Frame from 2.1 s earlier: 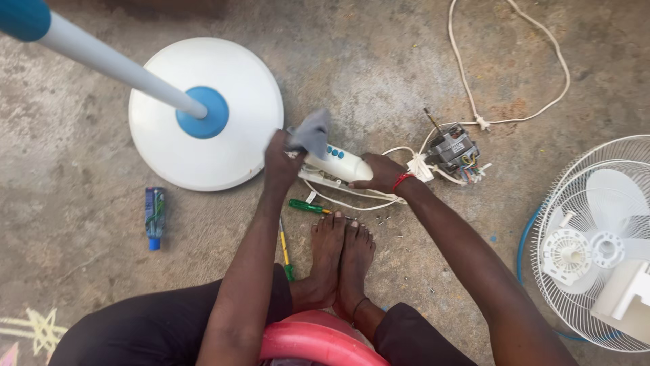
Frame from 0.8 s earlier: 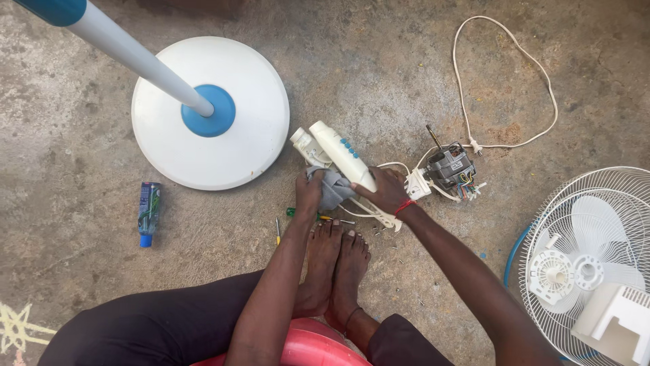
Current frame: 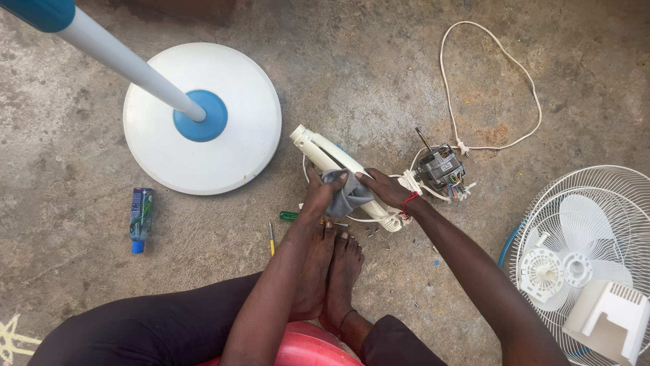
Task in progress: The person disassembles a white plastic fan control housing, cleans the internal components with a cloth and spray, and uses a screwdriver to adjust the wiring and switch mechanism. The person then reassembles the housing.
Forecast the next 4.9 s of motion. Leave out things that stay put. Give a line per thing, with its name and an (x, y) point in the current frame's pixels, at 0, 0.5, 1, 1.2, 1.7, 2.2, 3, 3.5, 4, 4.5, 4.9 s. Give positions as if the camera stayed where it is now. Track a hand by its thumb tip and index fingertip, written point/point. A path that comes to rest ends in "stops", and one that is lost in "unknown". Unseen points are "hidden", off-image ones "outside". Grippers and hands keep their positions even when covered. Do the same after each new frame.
grey cloth: (347, 193) (344, 193) (339, 193) (328, 212) (306, 178) (357, 188) (349, 175) (352, 187) (340, 174) (323, 152) (301, 136)
white housing cover with blue buttons: (343, 160) (344, 155) (340, 158) (352, 172) (347, 171) (344, 165) (352, 167) (354, 170) (354, 176) stops
white housing rear half with wiring: (341, 178) (341, 182) (338, 180) (340, 201) (338, 195) stops
left hand: (344, 177)/(312, 162) (337, 168)/(311, 164) (331, 175)/(323, 167) (323, 195)/(326, 193) (280, 171)/(275, 171) (396, 214)/(382, 190) (371, 198)/(371, 178) (332, 182)/(337, 179) (332, 175)/(341, 159) (332, 178)/(328, 159) (296, 138)/(296, 134)
right hand: (358, 176)/(362, 174) (361, 176)/(375, 164) (362, 185)/(366, 166) (372, 170)/(374, 167) (366, 167)/(372, 176) (375, 172)/(371, 178) (371, 167)/(362, 177) (370, 164)/(367, 172) (367, 172)/(372, 177) (372, 170)/(367, 184) (374, 168)/(369, 181)

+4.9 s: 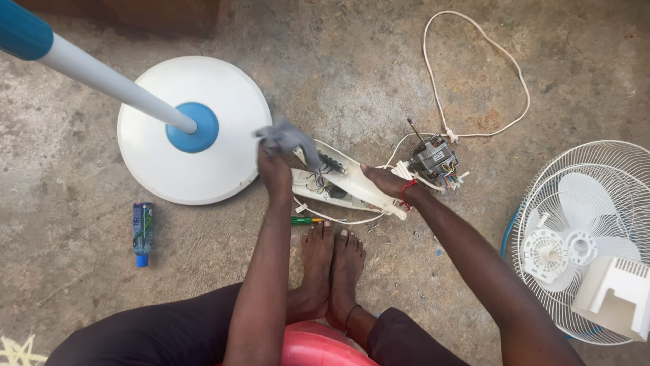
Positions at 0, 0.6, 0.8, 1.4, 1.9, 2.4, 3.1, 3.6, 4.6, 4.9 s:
grey cloth: (290, 139) (256, 109) (306, 165) (271, 107) (272, 195) (269, 197) (258, 167) (269, 186) (272, 198) (267, 192)
white housing cover with blue buttons: (349, 176) (347, 173) (350, 171) (349, 175) (329, 179) (323, 187) (324, 179) (336, 174) (344, 181) (346, 179)
left hand: (286, 142)/(285, 138) (244, 132)/(232, 118) (292, 157)/(291, 144) (276, 137)/(277, 121) (296, 155)/(274, 159) (303, 171)/(281, 173) (318, 164)/(274, 159) (300, 152)/(286, 154) (314, 173)/(305, 165) (315, 171)/(308, 167)
right hand: (364, 165)/(362, 178) (366, 163)/(361, 185) (367, 161)/(362, 182) (367, 168)/(366, 172) (354, 210)/(353, 169) (342, 218)/(329, 176) (351, 207)/(330, 163) (350, 198)/(344, 165) (352, 195)/(342, 165) (357, 192)/(348, 165)

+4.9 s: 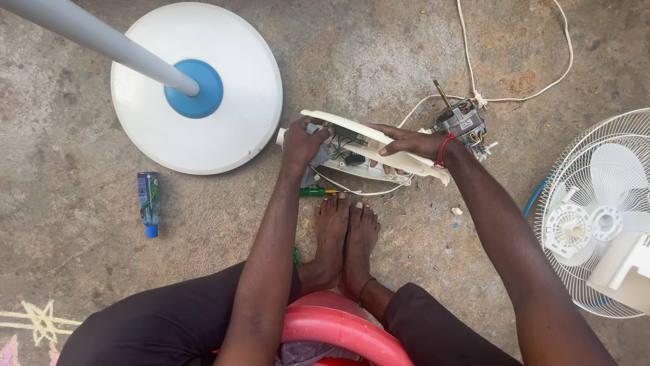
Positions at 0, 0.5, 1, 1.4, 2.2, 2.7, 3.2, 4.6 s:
grey cloth: (316, 162) (315, 157) (304, 149) (329, 142) stops
white housing cover with blue buttons: (366, 141) (363, 139) (389, 132) (463, 154) (349, 119) (349, 119) hidden (378, 132)
small bottle with blue cap: (149, 202) (149, 202) (149, 202) (149, 202) (227, 199) (334, 269) (389, 307) (347, 134)
left hand: (331, 132)/(323, 126) (330, 131)/(319, 123) (316, 124)/(319, 77) (224, 154)/(247, 141) (244, 210)/(236, 183) (352, 252)/(350, 181) (383, 292)/(388, 231) (334, 150)/(343, 125)
right hand: (380, 156)/(368, 125) (374, 159)/(361, 124) (395, 135)/(395, 118) (477, 166)/(483, 146) (301, 174)/(297, 142) (364, 220)/(363, 171) (408, 258)/(398, 219) (406, 174)/(403, 124)

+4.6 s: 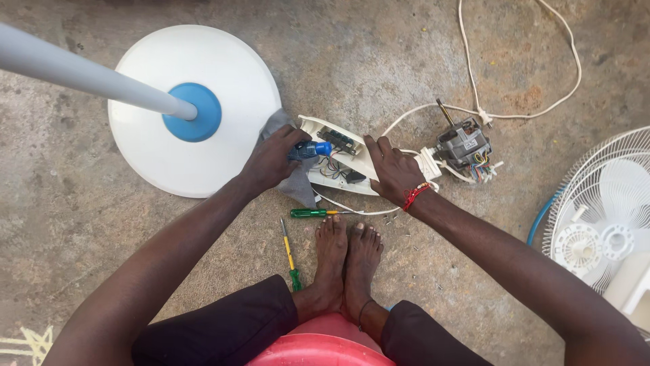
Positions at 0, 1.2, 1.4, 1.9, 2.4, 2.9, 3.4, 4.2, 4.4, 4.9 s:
white housing cover with blue buttons: (345, 145) (342, 146) (342, 147) (342, 147) (342, 146) (339, 143) (328, 159) stops
small bottle with blue cap: (306, 150) (330, 149) (330, 149) (329, 150) (329, 149) (316, 152) (277, 153) (295, 145) stops
left hand: (300, 165)/(306, 140) (313, 166)/(322, 137) (312, 166)/(320, 138) (313, 166)/(320, 138) (312, 165)/(321, 138) (308, 169)/(314, 141) (281, 174)/(278, 142) (298, 164)/(295, 135) stops
right hand: (375, 185)/(369, 136) (375, 173)/(359, 137) (376, 173)/(359, 137) (377, 174)/(358, 138) (377, 174)/(358, 137) (377, 167)/(363, 141) (362, 176)/(341, 158) (361, 168)/(331, 150) (358, 167)/(338, 142) (357, 163)/(348, 141)

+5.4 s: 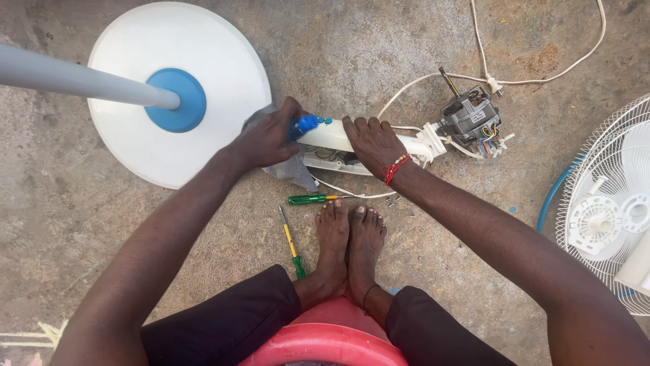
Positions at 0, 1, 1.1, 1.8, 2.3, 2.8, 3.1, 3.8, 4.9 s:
white housing cover with blue buttons: (337, 135) (359, 141) (357, 142) (358, 127) (353, 123) (345, 120) (347, 122) (344, 118) (343, 112)
small bottle with blue cap: (301, 128) (270, 119) (256, 130) (187, 187) (232, 123) (273, 63) (296, 30) stops
yellow-shaft screwdriver with green handle: (290, 243) (290, 243) (290, 243) (290, 243) (290, 243) (290, 243) (290, 243) (295, 211) (347, 139)
left hand: (300, 145)/(299, 117) (286, 137)/(283, 118) (271, 147)/(270, 126) (200, 152)/(198, 132) (306, 32)/(300, 29) (311, 12)/(304, 12) (311, 59)/(265, 30) (292, 217)/(290, 215) (331, 159)/(332, 149)
right hand: (361, 141)/(350, 118) (378, 141)/(372, 133) (378, 141)/(374, 136) (380, 133)/(388, 122) (382, 128)/(388, 117) (382, 125)/(387, 117) (378, 132)/(387, 111) (388, 138)/(395, 116) (357, 125)/(359, 93)

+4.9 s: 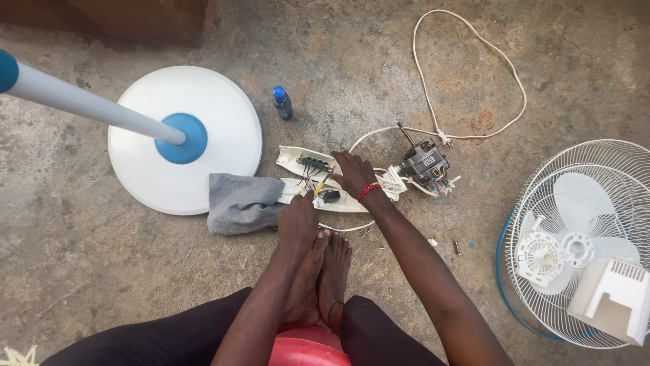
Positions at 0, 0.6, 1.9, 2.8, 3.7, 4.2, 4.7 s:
left hand: (307, 206)/(309, 198) (316, 218)/(311, 198) (316, 211)/(312, 201) (320, 210)/(304, 205) (310, 209)/(297, 215) (314, 211)/(300, 216) (309, 212)/(294, 217)
right hand: (333, 178)/(334, 152) (345, 174)/(342, 162) (350, 177)/(348, 165) stops

